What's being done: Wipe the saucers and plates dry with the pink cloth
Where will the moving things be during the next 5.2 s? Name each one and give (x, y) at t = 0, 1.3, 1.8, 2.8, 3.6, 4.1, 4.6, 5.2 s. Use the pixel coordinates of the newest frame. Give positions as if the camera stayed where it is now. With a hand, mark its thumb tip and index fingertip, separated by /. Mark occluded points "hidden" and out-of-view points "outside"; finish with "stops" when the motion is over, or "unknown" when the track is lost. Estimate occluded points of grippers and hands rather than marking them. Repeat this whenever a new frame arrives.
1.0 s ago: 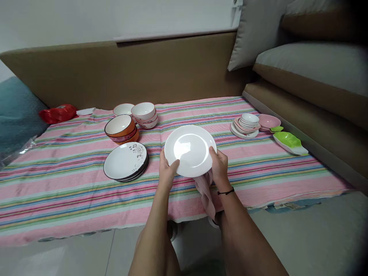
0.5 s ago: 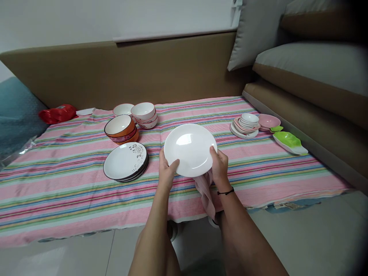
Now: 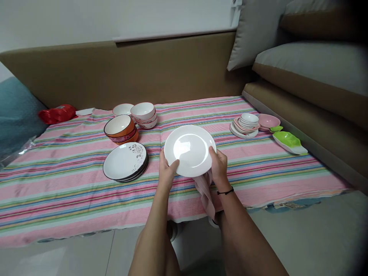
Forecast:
plain white oval plate: (190, 150) (253, 154) (260, 156) (265, 151) (266, 155) stops
pink cloth: (205, 192) (205, 192) (205, 192) (205, 192) (205, 192) (205, 192) (190, 172) (208, 164)
dark-rimmed floral plate: (125, 160) (125, 160) (125, 160) (125, 160) (125, 160) (121, 164) (109, 166) (172, 160)
left hand: (180, 160)/(168, 145) (166, 149)/(172, 140) (164, 152)/(169, 144) (149, 162)/(153, 154) (105, 177)/(99, 180) (112, 175)/(101, 171) (95, 177)/(83, 171) (155, 160)/(153, 150)
right hand: (211, 147)/(206, 153) (278, 155)/(271, 158) (276, 165)/(282, 165) (258, 163)/(258, 158) (259, 167)/(259, 163) (220, 161)/(217, 155) (186, 176)/(187, 171) (222, 149)/(213, 149)

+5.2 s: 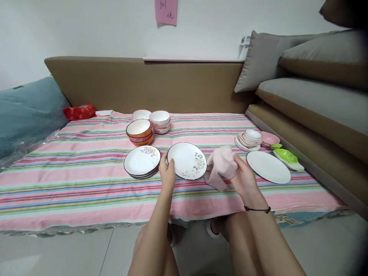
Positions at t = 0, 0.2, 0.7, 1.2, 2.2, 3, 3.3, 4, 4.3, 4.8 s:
pink cloth: (220, 166) (204, 164) (203, 180) (201, 186) (203, 187) (202, 186) (201, 184) (202, 185) (205, 190) (205, 189)
dark-rimmed floral plate: (187, 161) (192, 163) (191, 171) (191, 172) (201, 182) (201, 182) (200, 181) (200, 182) stops
left hand: (172, 159)/(170, 151) (179, 161)/(176, 152) (182, 164)/(181, 155) (182, 163)/(180, 158) (185, 178)/(187, 184) (180, 189)/(184, 178) stops
right hand: (233, 154)/(224, 155) (199, 169)/(191, 170) (207, 179)/(194, 163) (200, 178)/(198, 164) (197, 190)/(190, 176) (200, 178)/(192, 165) (197, 173)/(191, 163) (197, 176)/(191, 164) (199, 189)/(192, 175) (200, 190)/(190, 179)

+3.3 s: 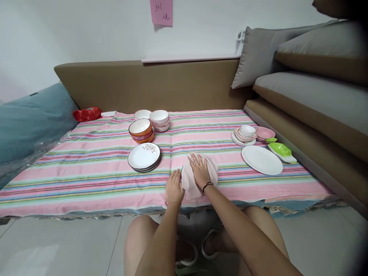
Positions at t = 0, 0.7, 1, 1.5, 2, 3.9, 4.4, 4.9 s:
left hand: (179, 182)/(182, 171) (181, 182)/(182, 172) (179, 182)/(182, 172) (179, 182)/(182, 171) (181, 181)/(182, 171) (185, 177)/(183, 176) (186, 178)/(185, 177) (184, 170)/(184, 171)
right hand: (193, 167)/(188, 158) (194, 170)/(188, 159) (195, 181)/(189, 169) (196, 182)/(187, 172) (192, 181)/(185, 169) unknown

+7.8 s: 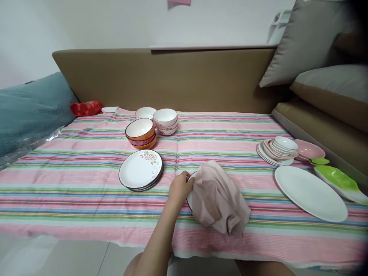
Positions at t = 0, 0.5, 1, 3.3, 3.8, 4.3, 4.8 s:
pink cloth: (219, 198) (219, 198) (219, 198) (215, 195) (213, 192) (206, 190) (215, 187)
left hand: (193, 178)/(192, 179) (194, 178)/(192, 178) (195, 177)/(193, 178) (190, 184)/(188, 181) (185, 185)/(183, 184) (185, 189)/(181, 183) (178, 188)/(180, 176)

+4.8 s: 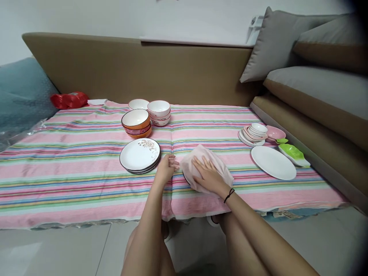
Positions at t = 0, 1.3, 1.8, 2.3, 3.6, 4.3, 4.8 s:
pink cloth: (205, 169) (212, 169) (212, 166) (211, 168) (200, 168) (206, 166) (200, 168)
dark-rimmed floral plate: (201, 170) (206, 166) (206, 164) (201, 164) (184, 147) (193, 154) (189, 145)
left hand: (175, 168)/(176, 159) (197, 159)/(200, 156) (197, 154)/(199, 152) (194, 154)/(189, 148) (171, 149)/(174, 147) (184, 148)/(181, 145) (172, 144)/(178, 141)
right hand: (193, 175)/(192, 160) (202, 159)/(204, 148) (200, 157)/(199, 144) (213, 149)/(214, 155) (196, 154)/(200, 162) (210, 146)/(218, 155) (200, 152)/(202, 158)

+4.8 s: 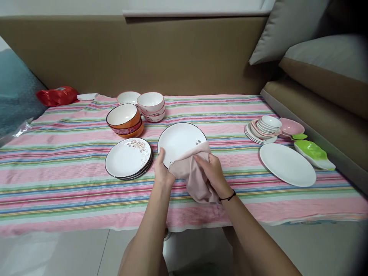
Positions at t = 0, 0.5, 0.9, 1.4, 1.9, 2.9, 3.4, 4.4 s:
pink cloth: (196, 173) (206, 170) (194, 173) (206, 169) (199, 169) (200, 172) (207, 173) (208, 169)
dark-rimmed floral plate: (182, 148) (190, 157) (176, 149) (191, 156) (188, 145) (184, 147) (187, 166) (182, 162)
left hand: (163, 146)/(171, 142) (173, 148)/(176, 144) (157, 148)/(161, 142) (172, 150)/(178, 145) (177, 149)/(176, 143) (163, 145)/(172, 143) (174, 150)/(180, 154) (178, 157)/(172, 154)
right hand: (196, 156)/(199, 162) (208, 149)/(210, 152) (190, 160)/(192, 160) (211, 148)/(212, 156) (200, 152)/(203, 149) (197, 156)/(200, 154) (204, 154)/(210, 159) (206, 151)/(209, 149)

